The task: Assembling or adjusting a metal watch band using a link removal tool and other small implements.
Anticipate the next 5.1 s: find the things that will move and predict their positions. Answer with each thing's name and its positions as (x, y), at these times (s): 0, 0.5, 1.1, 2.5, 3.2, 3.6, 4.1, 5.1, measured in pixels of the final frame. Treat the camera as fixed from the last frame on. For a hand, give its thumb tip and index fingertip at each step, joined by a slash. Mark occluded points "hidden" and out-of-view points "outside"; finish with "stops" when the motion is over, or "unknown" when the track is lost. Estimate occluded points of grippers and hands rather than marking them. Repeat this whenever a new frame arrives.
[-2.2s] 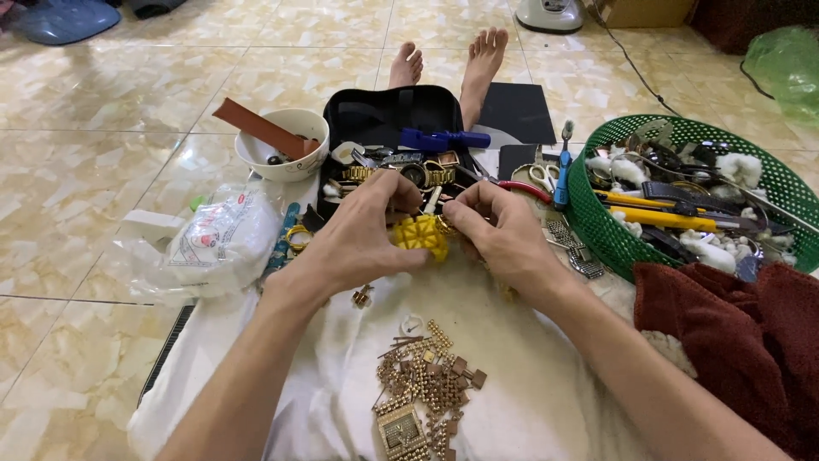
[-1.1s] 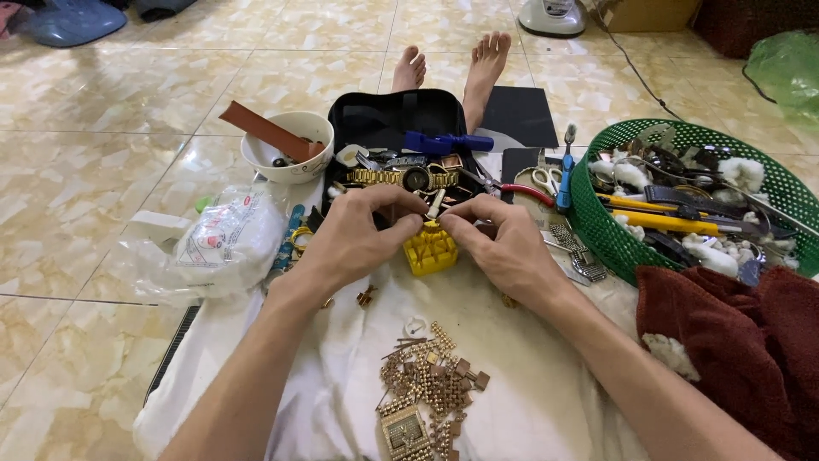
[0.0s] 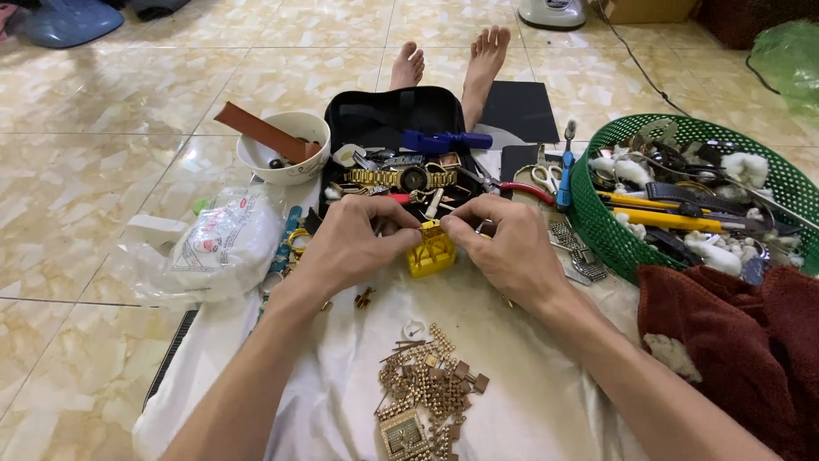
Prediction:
small gold watch with dark dial: (435, 227) (436, 225) (435, 227) (438, 231) (465, 248) (456, 238) (467, 244) (471, 238)
left hand: (416, 236)/(420, 228) (418, 230)/(422, 228) (412, 221)/(422, 223) (422, 246)/(425, 233) (443, 256)/(436, 232) (437, 275)/(427, 224) (431, 263)/(426, 227) (413, 238)/(423, 232)
right hand: (447, 222)/(447, 221) (447, 223)/(445, 226) (447, 224)/(449, 224) (449, 230)/(443, 228) (451, 232)/(444, 224) (442, 237)/(438, 209) (436, 243)/(423, 244) (455, 247)/(444, 232)

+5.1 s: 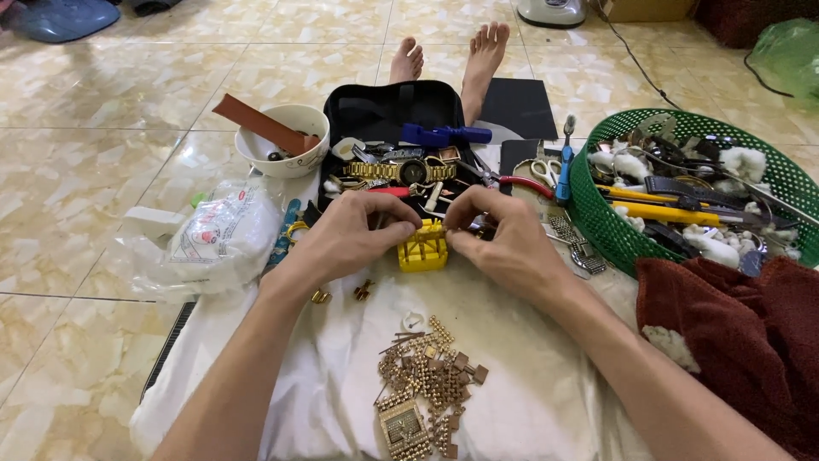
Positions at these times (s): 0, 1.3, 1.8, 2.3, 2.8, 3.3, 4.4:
silver metal tweezers: (441, 217) (441, 217) (441, 217) (441, 217) (441, 217) (441, 217) (461, 222)
left hand: (412, 229)/(422, 224) (402, 221)/(427, 221) (378, 203)/(419, 180) (396, 203)/(407, 177) (422, 215)/(419, 193) (423, 216)/(417, 195) (421, 217)/(427, 200)
right hand: (454, 239)/(444, 223) (454, 236)/(432, 237) (454, 234)/(433, 235) (455, 237)/(438, 230) (453, 237)/(439, 229) (454, 238)/(438, 231) (459, 235)/(445, 218)

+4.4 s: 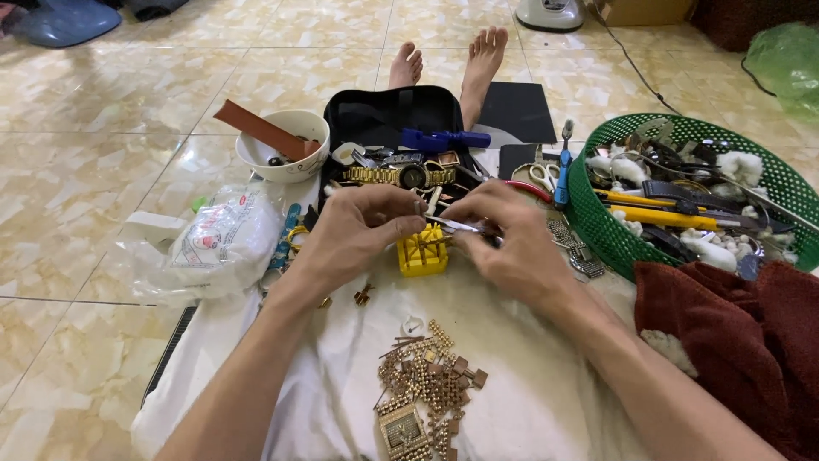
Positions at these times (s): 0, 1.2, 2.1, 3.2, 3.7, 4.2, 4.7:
small watchmaker's hammer: (442, 201) (460, 204) (461, 187) (471, 166) (454, 194) (450, 195) (458, 179)
silver metal tweezers: (461, 227) (489, 236) stops
right hand: (458, 240)/(444, 223) (506, 207)/(490, 205) (503, 195)/(490, 194) (519, 187)/(503, 185) (501, 203)/(491, 193) (505, 208)/(490, 200) (507, 195)/(495, 190)

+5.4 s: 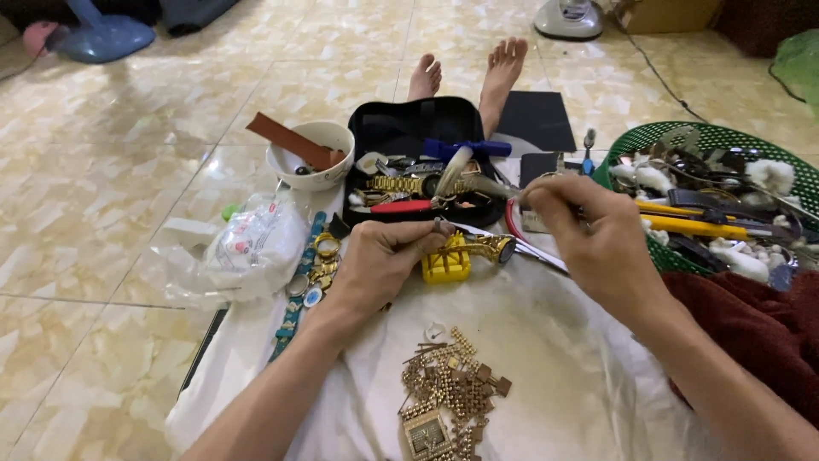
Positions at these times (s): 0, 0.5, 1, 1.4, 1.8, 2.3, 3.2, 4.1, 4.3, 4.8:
small gold watch with dark dial: (491, 248) (491, 248) (488, 249) (488, 247) (489, 249) (489, 249) (489, 249) (485, 250) (481, 246) (461, 232)
small watchmaker's hammer: (484, 184) (481, 184) (471, 215) (472, 214) (479, 201) (478, 200) (481, 183) (470, 206) stops
left hand: (443, 239)/(450, 224) (442, 241)/(447, 222) (445, 236)/(448, 215) (447, 236)/(448, 216) (446, 238)/(447, 220) (446, 241)/(447, 224) (446, 247)/(448, 228) (450, 233)/(451, 222) (450, 230)/(446, 217) (443, 221)/(445, 205)
right hand: (535, 197)/(521, 199) (528, 201)/(512, 200) (491, 260)/(490, 233) (494, 267)/(492, 241) (519, 224)/(509, 208) (543, 214)/(523, 198) (545, 198)/(526, 186) (475, 256)/(465, 245) (473, 246)/(467, 241) (474, 225)/(462, 224)

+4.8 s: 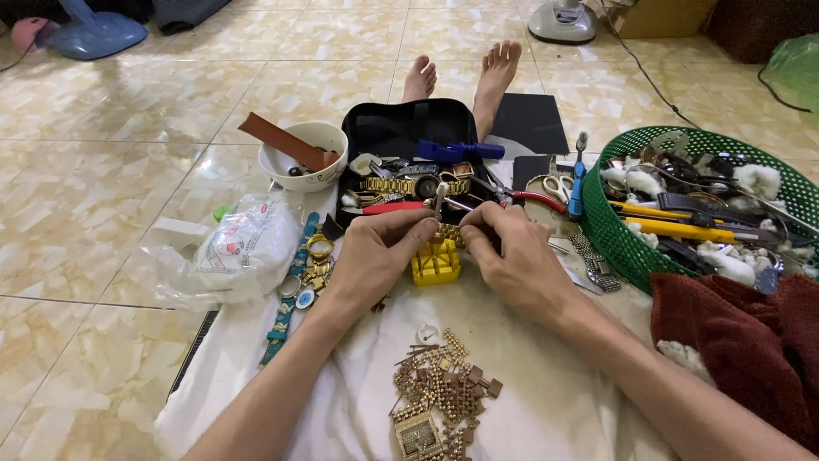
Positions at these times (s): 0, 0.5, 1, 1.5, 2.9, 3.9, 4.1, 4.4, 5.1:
small gold watch with dark dial: (453, 234) (471, 238) (472, 238) (476, 238) (469, 245) (465, 252) stops
small watchmaker's hammer: (458, 205) (456, 207) (451, 203) (451, 203) (449, 218) (433, 225) stops
left hand: (436, 223)/(438, 207) (438, 246)/(444, 221) (438, 248)/(443, 222) (432, 245)/(431, 230) (449, 239)/(450, 218) (414, 229)/(420, 222) (402, 245)/(413, 240) (394, 285)/(391, 274) (370, 310)/(374, 302)
right hand: (466, 227)/(455, 226) (447, 235)/(444, 224) (444, 229)/(439, 229) (437, 231)/(436, 232) (444, 249)/(435, 245) (439, 251)/(431, 245) stops

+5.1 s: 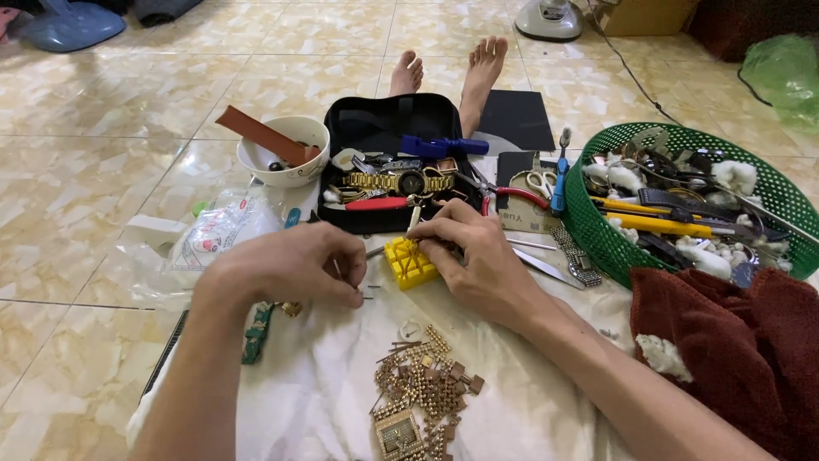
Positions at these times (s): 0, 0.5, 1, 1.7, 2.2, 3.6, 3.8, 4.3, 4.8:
small gold watch with dark dial: (448, 248) (453, 237) (459, 235) (456, 239) (457, 239) (454, 239) stops
small watchmaker's hammer: (416, 219) (416, 215) (415, 218) (415, 217) (416, 217) (422, 223) (423, 223) (447, 228) (449, 227)
short gold band link piece: (357, 298) (403, 224) (411, 232) (413, 238) (416, 236) (413, 239) (415, 240) (413, 236) (405, 230)
left hand: (351, 308)/(355, 300) (399, 223)/(406, 211) (409, 225)/(408, 215) (412, 238)/(412, 224) (413, 240)/(415, 218) (405, 242)/(411, 218) (412, 248)/(415, 219) (416, 246)/(419, 218) (404, 234)/(406, 218)
right hand: (424, 246)/(408, 238) (429, 240)/(416, 229) (424, 232)/(416, 219) (427, 236)/(416, 226) (429, 234)/(412, 226) (428, 236)/(441, 220) (427, 237)/(440, 220) (465, 243)/(449, 213) (491, 258)/(467, 232)

